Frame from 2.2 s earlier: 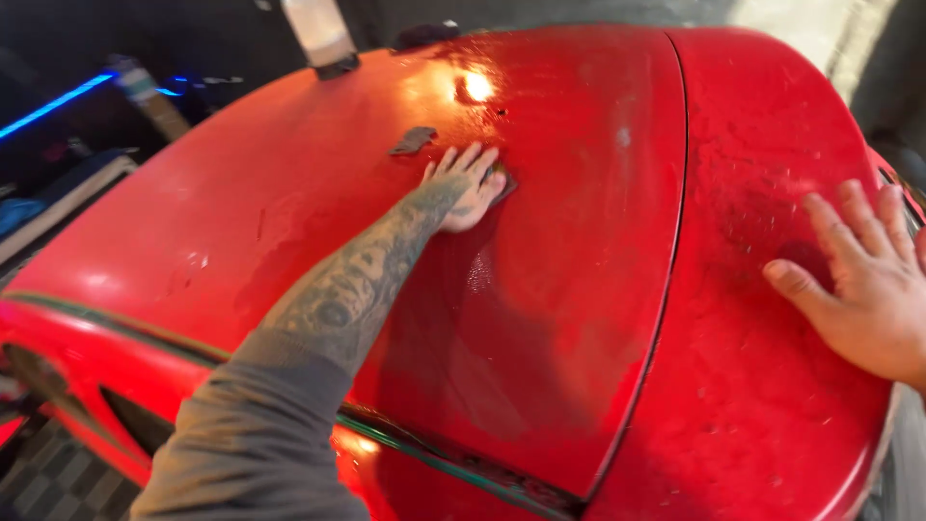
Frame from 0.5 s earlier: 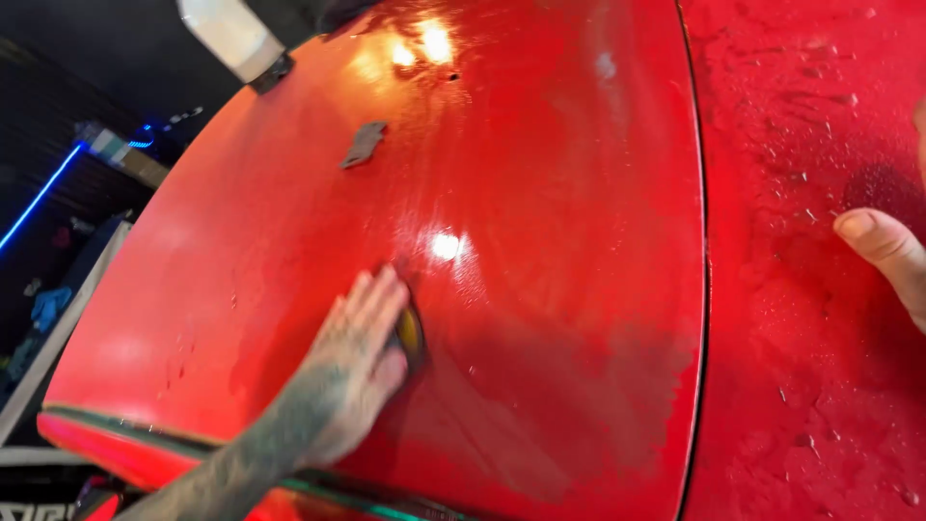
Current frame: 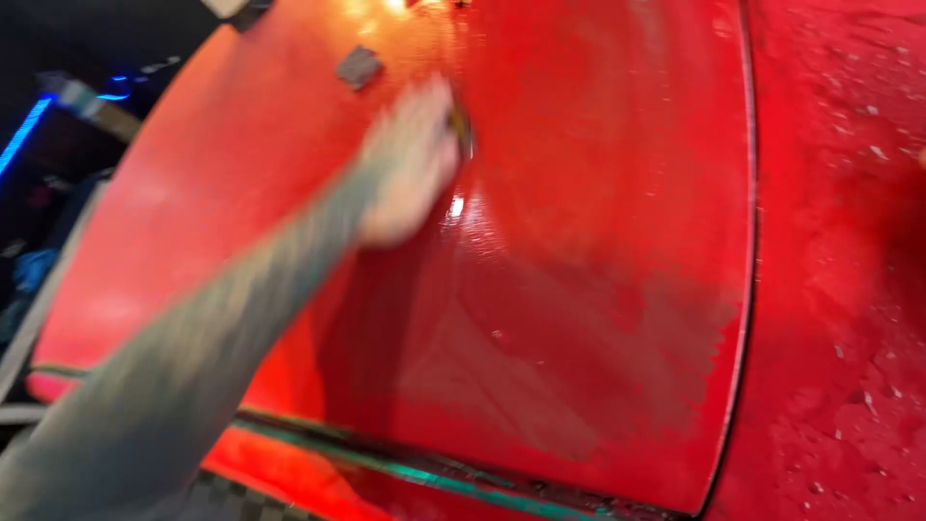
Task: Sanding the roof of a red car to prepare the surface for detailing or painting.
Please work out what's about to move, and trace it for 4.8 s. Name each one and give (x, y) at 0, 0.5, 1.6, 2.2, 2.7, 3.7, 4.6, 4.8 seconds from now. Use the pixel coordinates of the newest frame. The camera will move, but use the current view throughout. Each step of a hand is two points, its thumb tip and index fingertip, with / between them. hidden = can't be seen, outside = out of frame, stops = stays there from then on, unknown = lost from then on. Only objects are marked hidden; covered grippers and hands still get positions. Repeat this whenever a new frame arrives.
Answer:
dark sandpaper sheet with yellow marking: (456, 133) (451, 77) (478, 493) (526, 421) (497, 163) outside (399, 405) (481, 247)
left hand: (441, 130)/(433, 95) (454, 75)/(452, 54) (467, 494)/(475, 407) (502, 426)/(522, 335) (480, 195)/(467, 175) outside/(577, 516) (399, 428)/(408, 356) (452, 250)/(434, 209)

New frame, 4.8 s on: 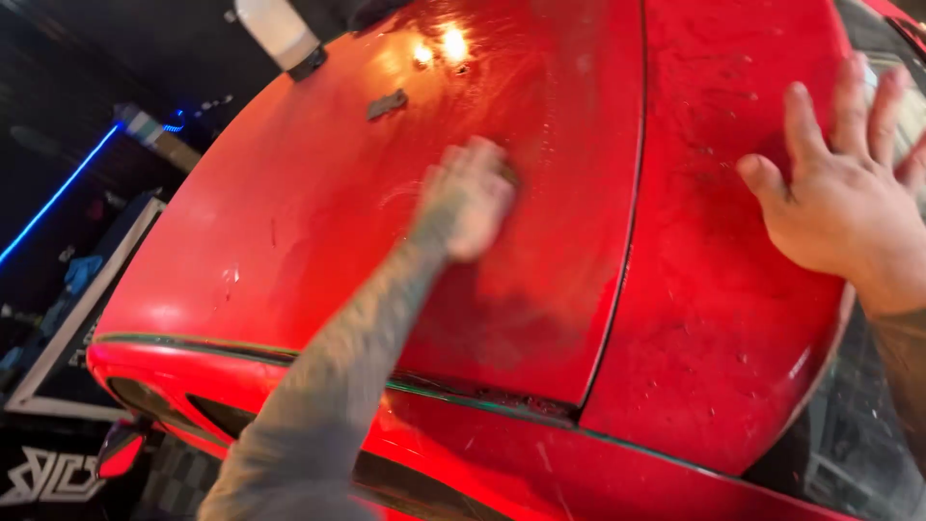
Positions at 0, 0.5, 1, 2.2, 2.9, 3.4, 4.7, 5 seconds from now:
dark sandpaper sheet with yellow marking: (503, 179) (425, 186) (507, 129) (431, 162) (485, 153) (537, 143) (468, 249) (420, 218)
left hand: (480, 180)/(468, 147) (435, 204)/(443, 182) (470, 162)/(468, 131) (433, 163)/(442, 148) (506, 130)/(511, 94) (508, 144)/(510, 114) (387, 215)/(374, 192) (404, 222)/(392, 190)
right hand: (744, 173)/(791, 98) (755, 170)/(818, 97) (758, 178)/(810, 98) (759, 181)/(820, 87) (760, 179)/(817, 83) (722, 190)/(767, 95) (697, 164)/(742, 96) (723, 147)/(769, 83)

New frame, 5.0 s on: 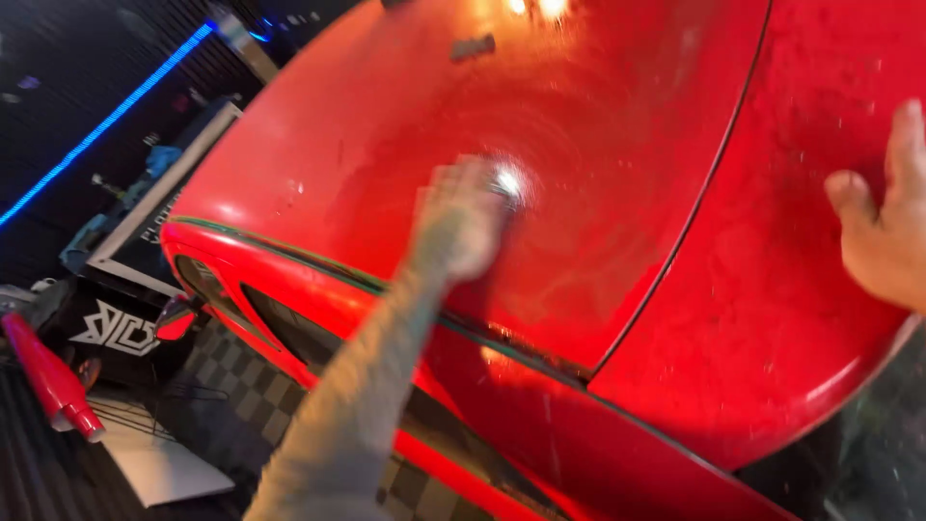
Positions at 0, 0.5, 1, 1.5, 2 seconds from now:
dark sandpaper sheet with yellow marking: (498, 203) (568, 229) (528, 167) (688, 184) hidden
left hand: (481, 204)/(473, 172) (560, 225)/(562, 178) (478, 103)/(473, 78) (686, 36)/outside (672, 313)/(704, 265)
right hand: (841, 182)/(910, 121) (830, 160)/(900, 101) (900, 146)/(921, 117) (722, 200)/(748, 150) outside

